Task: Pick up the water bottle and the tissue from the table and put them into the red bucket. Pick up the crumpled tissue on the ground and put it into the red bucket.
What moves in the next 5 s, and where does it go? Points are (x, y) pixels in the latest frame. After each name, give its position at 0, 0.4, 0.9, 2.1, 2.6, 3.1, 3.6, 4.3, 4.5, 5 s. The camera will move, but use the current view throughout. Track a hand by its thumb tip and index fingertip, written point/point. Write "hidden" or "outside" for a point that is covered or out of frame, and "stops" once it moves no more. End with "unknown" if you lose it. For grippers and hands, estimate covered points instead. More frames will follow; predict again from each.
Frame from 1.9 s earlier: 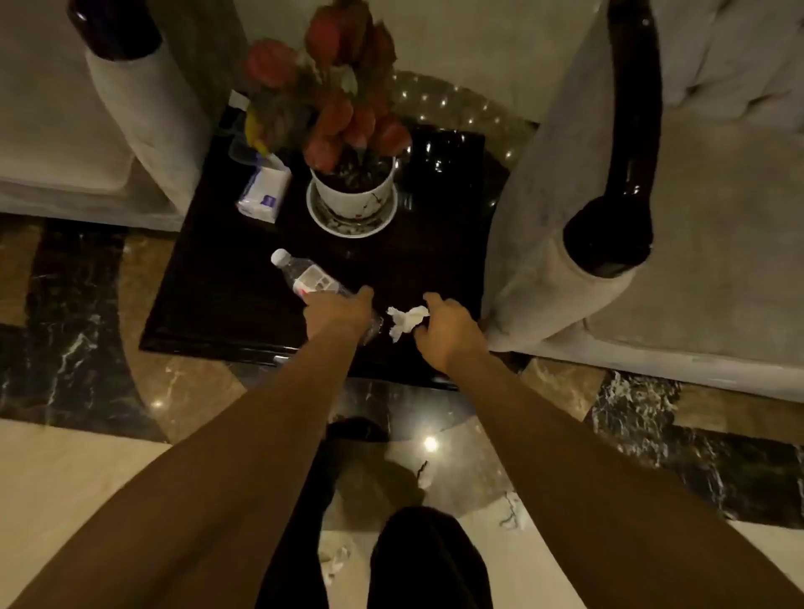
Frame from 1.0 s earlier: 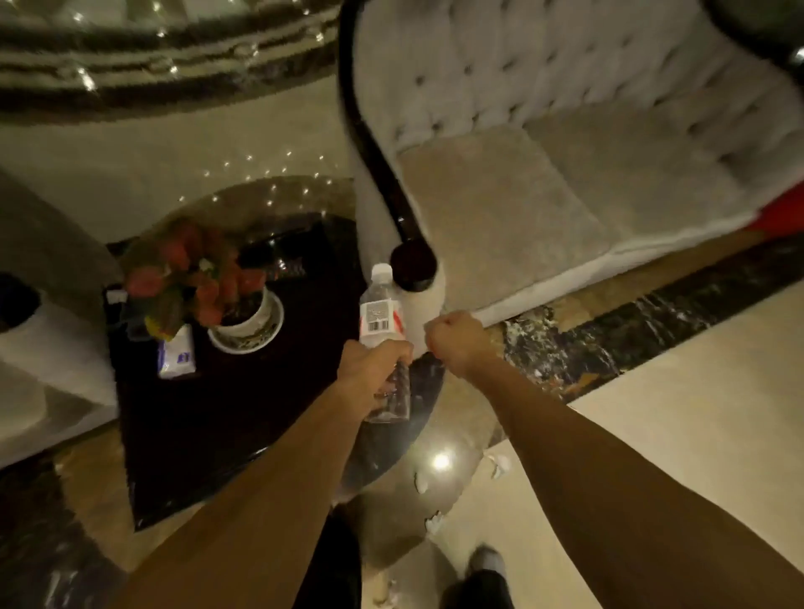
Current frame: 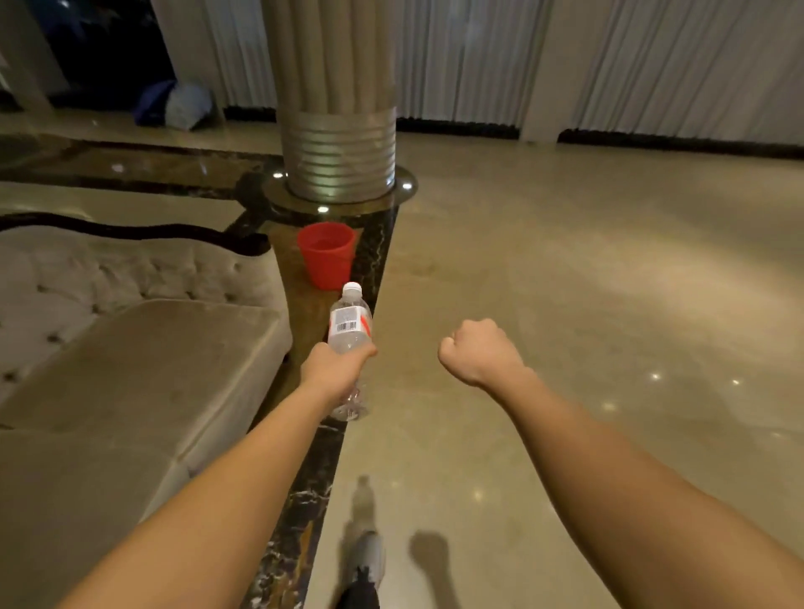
clear plastic water bottle: (349, 350) (383, 217) (385, 170) (320, 230) (324, 281) (328, 283) (328, 283) hidden hidden hidden
crumpled white tissue: hidden hidden hidden (332, 223) (337, 252) (340, 278) (340, 278) hidden hidden hidden
left hand: (375, 346)/(348, 346) (399, 201)/(379, 210) (400, 155)/(383, 164) (323, 213)/(323, 222) (329, 266)/(323, 275) (317, 243)/(310, 252) (304, 161)/(288, 165) (334, 143)/(324, 153) (360, 181)/(361, 196) (376, 338)/(386, 358)
right hand: (450, 340)/(459, 353) (445, 195)/(452, 209) (418, 142)/(423, 152) (332, 216)/(333, 218) (337, 269)/(338, 272) (328, 238)/(329, 238) (298, 151)/(302, 155) (320, 114)/(318, 125) (331, 151)/(337, 154) (281, 285)/(284, 283)

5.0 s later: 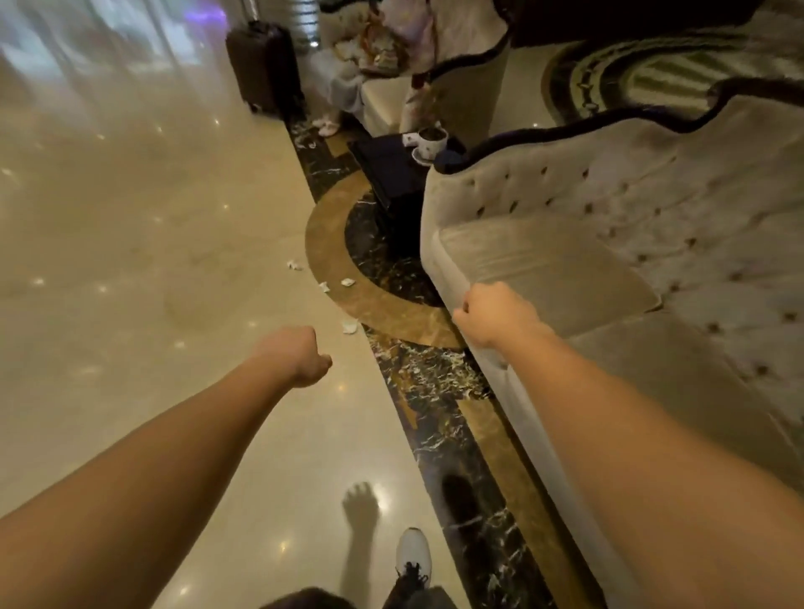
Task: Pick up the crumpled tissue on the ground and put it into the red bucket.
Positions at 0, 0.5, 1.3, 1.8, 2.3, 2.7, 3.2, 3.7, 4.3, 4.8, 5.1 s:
crumpled white tissue: (350, 328) (350, 328) (350, 328) (356, 321) (330, 289) (310, 241) hidden hidden hidden hidden hidden
left hand: (329, 353)/(309, 343) (281, 248)/(273, 250) (345, 298)/(338, 298) (353, 317)/(349, 319) (329, 287)/(333, 289) (314, 240)/(315, 248) (348, 175)/(335, 189) (554, 329)/(528, 329) unknown
right hand: (464, 309)/(473, 323) (344, 205)/(348, 209) (345, 262)/(345, 261) (350, 287)/(344, 288) (339, 275)/(342, 279) (329, 238)/(333, 245) (360, 164)/(377, 177) (636, 311)/(652, 331) unknown

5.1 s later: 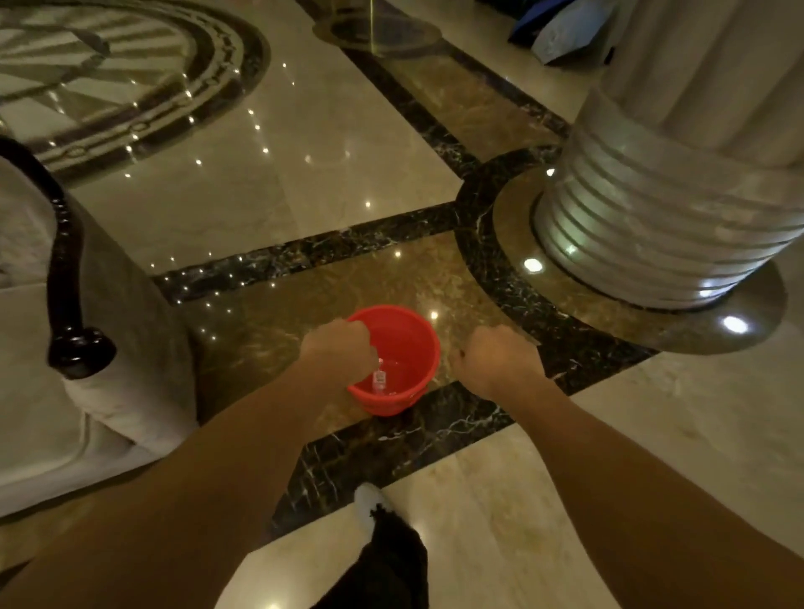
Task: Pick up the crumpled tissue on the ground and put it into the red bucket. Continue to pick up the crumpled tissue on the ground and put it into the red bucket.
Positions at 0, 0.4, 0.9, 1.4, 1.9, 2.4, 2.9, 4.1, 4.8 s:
left hand: (371, 347)/(356, 352) (363, 314)/(360, 315) (371, 365)/(364, 356) (373, 370)/(362, 357) (266, 348)/(251, 338) outside outside unknown
right hand: (453, 346)/(473, 361) (410, 312)/(417, 312) (398, 357)/(400, 354) (399, 357)/(405, 351) (270, 312)/(291, 311) outside outside unknown

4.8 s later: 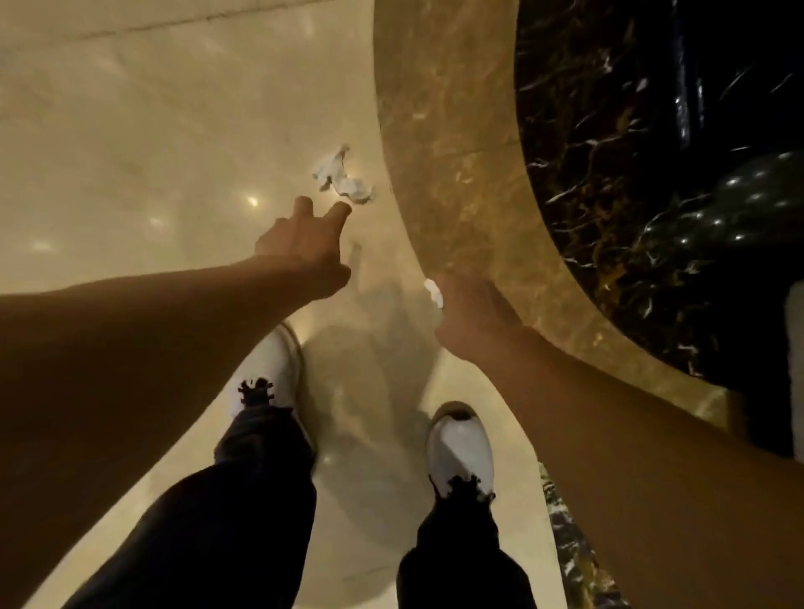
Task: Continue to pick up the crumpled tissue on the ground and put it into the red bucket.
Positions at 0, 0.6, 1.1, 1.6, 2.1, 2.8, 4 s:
crumpled white tissue: (433, 294) (422, 263) hidden hidden hidden hidden hidden
crumpled white tissue: (339, 176) (370, 227) hidden hidden hidden hidden hidden
left hand: (345, 269)/(343, 207) (357, 227)/(368, 236) (493, 207)/(442, 286) unknown
right hand: (445, 313)/(430, 278) (417, 261)/(409, 268) (576, 225)/(601, 278) unknown

